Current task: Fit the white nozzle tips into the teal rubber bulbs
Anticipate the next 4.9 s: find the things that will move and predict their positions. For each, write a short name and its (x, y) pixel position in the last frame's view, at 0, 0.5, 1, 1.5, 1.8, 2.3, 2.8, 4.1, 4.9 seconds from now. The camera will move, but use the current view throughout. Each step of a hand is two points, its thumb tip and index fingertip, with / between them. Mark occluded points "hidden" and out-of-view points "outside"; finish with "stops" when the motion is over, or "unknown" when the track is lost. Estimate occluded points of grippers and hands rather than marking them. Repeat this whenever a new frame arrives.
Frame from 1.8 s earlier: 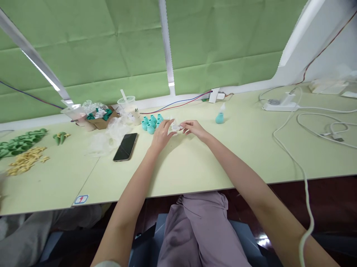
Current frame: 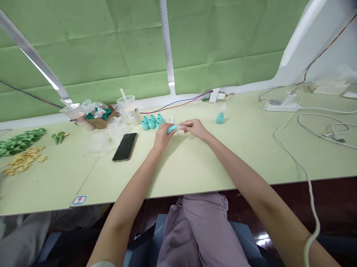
teal rubber bulb: (171, 129) (174, 132) (175, 133) (173, 130) (174, 131) (170, 127) (183, 120) (207, 115) (220, 119)
white nozzle tip: (180, 128) (181, 131) (182, 133) (181, 127) (183, 128) (178, 119) (192, 115) (210, 108) (223, 110)
left hand: (176, 130)/(174, 126) (178, 133)/(178, 129) (179, 135)/(180, 130) (179, 132)/(178, 124) (180, 132)/(180, 125) (176, 123)/(174, 117) (158, 119)/(157, 116) (149, 121)/(153, 123) (151, 122)/(155, 126)
right hand: (179, 128)/(177, 126) (180, 131)/(178, 130) (181, 133)/(178, 132) (185, 128)/(182, 124) (184, 128)/(183, 126) (180, 126)/(178, 117) (181, 122)/(181, 119) (204, 116)/(207, 114) (219, 117)/(225, 116)

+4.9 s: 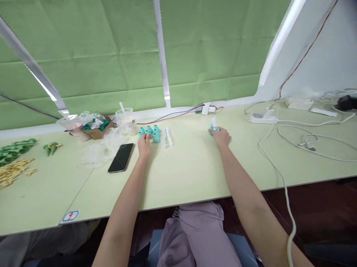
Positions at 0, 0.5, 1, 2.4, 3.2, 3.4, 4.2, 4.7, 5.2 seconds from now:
teal rubber bulb: (211, 131) (196, 123) (192, 124) (192, 124) (192, 124) (192, 124) (196, 122) stops
white nozzle tip: (214, 122) (199, 116) (193, 116) (193, 116) (193, 116) (192, 117) (197, 114) stops
teal bulb with white nozzle: (212, 129) (212, 129) (212, 129) (212, 129) (212, 129) (212, 129) (212, 129) (212, 129) (198, 123)
right hand: (211, 129)/(216, 127) (198, 123)/(200, 121) (196, 122)/(201, 118) (183, 130)/(181, 129) (188, 117)/(195, 116) (189, 117)/(190, 115) (197, 112)/(198, 113) (198, 110)/(204, 104) (200, 127)/(201, 124)

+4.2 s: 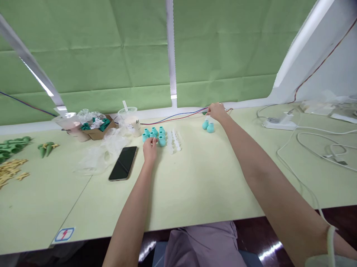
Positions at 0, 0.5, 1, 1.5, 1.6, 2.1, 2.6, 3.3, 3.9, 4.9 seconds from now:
left hand: (155, 138)/(158, 141) (155, 138)/(159, 141) (154, 138)/(158, 141) (155, 138)/(158, 141) (155, 138)/(158, 141) (155, 138)/(159, 141) (155, 138)/(158, 141) (167, 138)/(167, 134) (178, 141)/(176, 138) (177, 144)/(176, 140)
right hand: (207, 113)/(209, 114) (209, 112)/(216, 105) (209, 130)/(211, 127) (210, 130)/(211, 128) (211, 130)/(211, 128) (211, 131)/(212, 127) (201, 129)/(201, 125) (180, 142)/(180, 142) stops

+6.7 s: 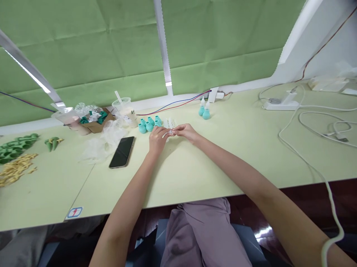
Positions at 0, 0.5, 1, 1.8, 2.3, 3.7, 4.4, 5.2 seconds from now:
small white nozzle cap: hidden hidden hidden (173, 129) (178, 129) (172, 127) (193, 125) hidden
left hand: (172, 132)/(172, 131) (171, 131)/(171, 130) (171, 132)/(173, 131) (174, 129)/(172, 125) (170, 131)/(170, 129) (169, 127)/(168, 124) (167, 140)/(166, 134) (171, 139)/(168, 135)
right hand: (172, 133)/(172, 131) (174, 133)/(173, 130) (174, 134)/(174, 132) (175, 126)/(172, 126) (181, 130)/(178, 129) (173, 125)/(170, 127) (194, 122)/(193, 123) (185, 127)/(184, 131)

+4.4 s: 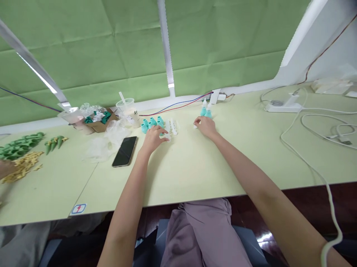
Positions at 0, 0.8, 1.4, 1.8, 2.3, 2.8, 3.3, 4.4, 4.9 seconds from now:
white nozzle stem: (166, 136) (171, 137) (169, 131) stops
left hand: (169, 140)/(168, 134) (173, 139)/(171, 135) (173, 134)/(170, 130) (173, 133)/(172, 129) (172, 131)/(172, 130) (173, 131)/(172, 127) (170, 131)/(173, 128) (173, 131)/(174, 127) (173, 130)/(174, 125)
right hand: (196, 123)/(195, 124) (187, 128)/(186, 132) (173, 131)/(171, 131) (173, 130)/(172, 130) (172, 132)/(170, 129) (172, 130)/(168, 130) (172, 131)/(169, 132) (174, 129)/(170, 133) (174, 127)/(170, 128)

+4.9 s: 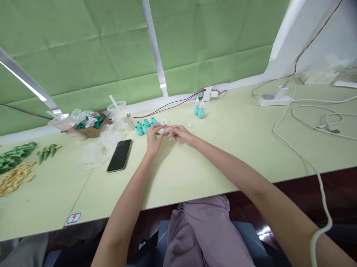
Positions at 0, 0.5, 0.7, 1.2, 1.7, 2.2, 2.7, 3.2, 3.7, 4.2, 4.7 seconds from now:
white nozzle stem: (164, 131) (162, 128) (160, 128) (165, 129) (165, 131) (167, 133) (169, 132) (168, 128) (176, 123) stops
small white nozzle cap: (190, 125) (188, 124) (187, 123) (170, 123) (168, 128) (171, 130) (173, 131) (172, 126) hidden hidden hidden
left hand: (166, 130)/(167, 126) (159, 126)/(161, 125) (156, 126)/(160, 124) (163, 129)/(165, 127) (164, 129)/(166, 131) (168, 132)/(169, 134) (169, 133)/(170, 136) (166, 128)/(168, 132) (155, 128)/(154, 126) (156, 132)/(153, 130) (148, 125)/(147, 124)
right hand: (167, 128)/(163, 128) (176, 119)/(174, 115) (186, 124)/(185, 121) (170, 125)/(170, 121) (167, 128)/(168, 126) (172, 132)/(172, 131) (172, 133)/(174, 132) (169, 130)/(168, 126) (174, 123)/(174, 123) stops

